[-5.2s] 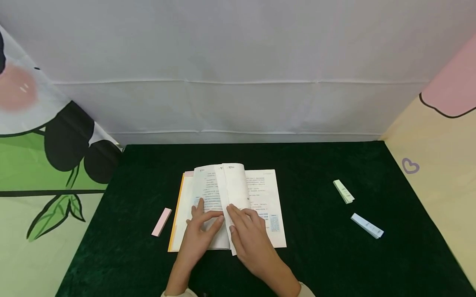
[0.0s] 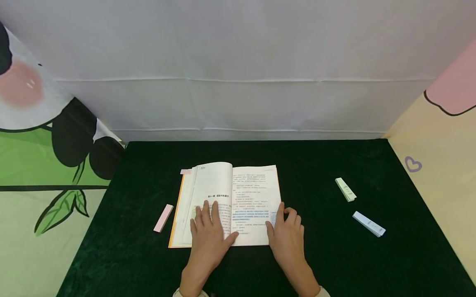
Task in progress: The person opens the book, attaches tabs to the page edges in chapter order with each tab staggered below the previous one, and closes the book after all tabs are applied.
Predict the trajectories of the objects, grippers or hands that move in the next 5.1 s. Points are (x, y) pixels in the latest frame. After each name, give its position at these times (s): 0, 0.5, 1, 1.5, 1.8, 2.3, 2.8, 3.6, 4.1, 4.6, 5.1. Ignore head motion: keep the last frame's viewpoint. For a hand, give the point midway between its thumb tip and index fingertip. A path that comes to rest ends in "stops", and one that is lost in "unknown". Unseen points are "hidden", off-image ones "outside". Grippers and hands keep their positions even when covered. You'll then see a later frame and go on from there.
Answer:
left hand: (220, 218) (220, 219) (220, 217) (220, 216) (214, 210) (217, 215) (231, 221) (219, 221) (201, 212) (184, 212) (182, 213)
right hand: (268, 212) (266, 212) (268, 209) (259, 207) (252, 209) (249, 215) (240, 222) (239, 230) (235, 231) (227, 240) (227, 239)

